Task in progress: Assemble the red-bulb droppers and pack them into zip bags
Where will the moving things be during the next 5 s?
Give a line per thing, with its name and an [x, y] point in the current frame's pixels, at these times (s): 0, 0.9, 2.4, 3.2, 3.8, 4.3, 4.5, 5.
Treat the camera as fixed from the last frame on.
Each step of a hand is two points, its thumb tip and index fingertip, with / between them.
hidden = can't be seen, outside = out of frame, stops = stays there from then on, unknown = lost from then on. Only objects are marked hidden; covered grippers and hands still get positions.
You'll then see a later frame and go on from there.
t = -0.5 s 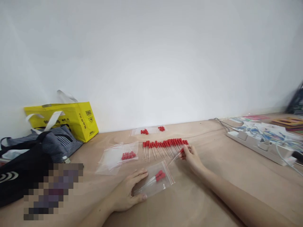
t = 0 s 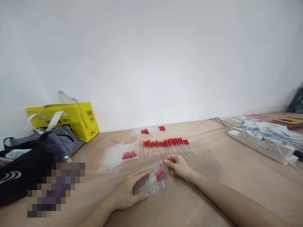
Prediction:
red-bulb dropper: hidden [164, 149] [162, 165] [159, 171] [157, 172] stops
right hand: [163, 161]/[164, 163] [162, 146]/[161, 146] [168, 155]/[170, 159] [161, 163]/[163, 164] [167, 172]/[168, 175] [171, 158]/[171, 160] [167, 151]/[167, 152] [163, 145]/[164, 145]

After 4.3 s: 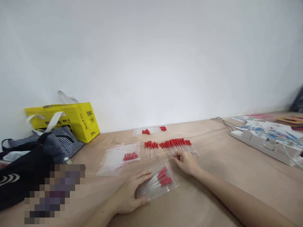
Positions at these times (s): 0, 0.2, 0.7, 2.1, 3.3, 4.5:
red-bulb dropper: [164, 149] [164, 149] [164, 145] [166, 175] hidden hidden
red-bulb dropper: hidden hidden hidden hidden [174, 146] [186, 162]
left hand: [150, 202]/[153, 176] [150, 203]/[153, 177] [149, 204]/[152, 177] [150, 201]/[153, 177] [149, 194]/[153, 179] [148, 193]/[153, 175]
right hand: [173, 159]/[173, 161] [169, 152]/[169, 153] [165, 146]/[166, 145] [171, 174]/[172, 170] [171, 140]/[171, 139] [187, 149]/[188, 151]

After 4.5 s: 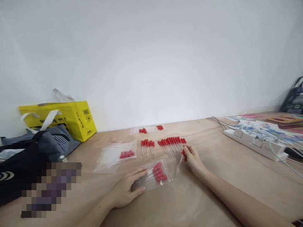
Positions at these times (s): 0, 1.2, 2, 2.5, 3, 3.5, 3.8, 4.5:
red-bulb dropper: [181, 160] [173, 154] [174, 158] stops
left hand: [143, 189]/[149, 172] [143, 183]/[153, 177] [154, 195]/[157, 200] [148, 189]/[152, 187] [149, 183]/[149, 188] [150, 193]/[149, 189] [143, 193]/[149, 191] [143, 191]/[149, 188]
right hand: [182, 147]/[183, 149] [172, 155]/[171, 155] [176, 188]/[168, 177] [167, 182]/[167, 182] [164, 179]/[166, 182] [167, 184]/[167, 180] [170, 180]/[168, 184] [170, 182]/[170, 184]

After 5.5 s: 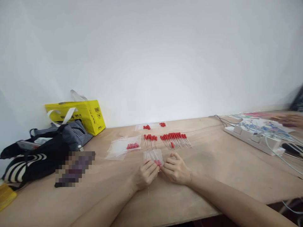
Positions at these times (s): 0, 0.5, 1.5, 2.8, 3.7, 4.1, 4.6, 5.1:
clear zip bag: [153, 161] [155, 163] [129, 158] [129, 145] stops
clear zip bag: hidden hidden hidden [114, 149] [148, 172] [152, 169] [152, 168] [157, 166]
left hand: [158, 170]/[159, 171] [150, 174]/[152, 174] [129, 158]/[129, 156] [107, 142]/[106, 143] [154, 184]/[156, 161] [161, 181]/[158, 157] [161, 179]/[159, 156] [154, 174]/[155, 158]
right hand: [164, 168]/[164, 171] [168, 171]/[166, 175] [165, 176]/[165, 176] [167, 173]/[168, 176] [167, 170]/[165, 171] [167, 169]/[165, 170] [168, 188]/[157, 172] [169, 166]/[168, 166]

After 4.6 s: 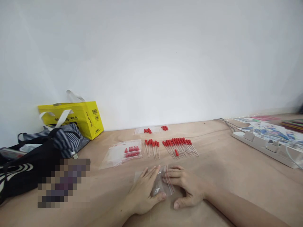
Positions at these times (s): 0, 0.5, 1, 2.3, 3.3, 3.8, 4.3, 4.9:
clear zip bag: [155, 182] [160, 179] [160, 180] [161, 179] stops
red-bulb dropper: [178, 158] [178, 158] [179, 155] [171, 175] [159, 177] [160, 174] stops
red-bulb dropper: hidden hidden hidden [158, 150] [158, 150] [158, 149] [165, 153] [178, 161]
left hand: [165, 196]/[163, 167] [157, 189]/[158, 169] [158, 190]/[160, 170] [160, 189]/[160, 168] [151, 189]/[156, 176] [151, 190]/[155, 176] [151, 190]/[155, 175] [150, 189]/[152, 166]
right hand: [176, 211]/[161, 187] [174, 179]/[173, 178] [176, 151]/[179, 155] [179, 175]/[177, 176] [170, 169]/[169, 169] [159, 147]/[160, 144] unknown

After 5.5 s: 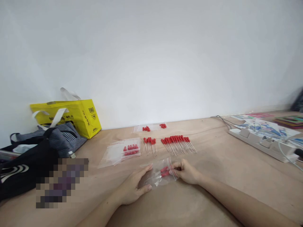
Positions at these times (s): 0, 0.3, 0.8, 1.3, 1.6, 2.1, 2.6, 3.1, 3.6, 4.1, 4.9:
red-bulb dropper: [155, 146] [155, 146] [156, 145] [181, 147] [181, 152] [184, 150] [175, 156] [162, 168] stops
red-bulb dropper: hidden hidden hidden hidden hidden [153, 147] [153, 147] [153, 147] [153, 147] [157, 146] [178, 156]
right hand: [169, 173]/[168, 177] [170, 154]/[171, 156] [153, 142]/[155, 140] [180, 143]/[184, 135] [180, 149]/[185, 146] [187, 145]/[190, 145] [178, 150]/[181, 152] [166, 164]/[165, 170] [155, 149]/[156, 148] [156, 144]/[155, 139] [178, 152]/[181, 150]

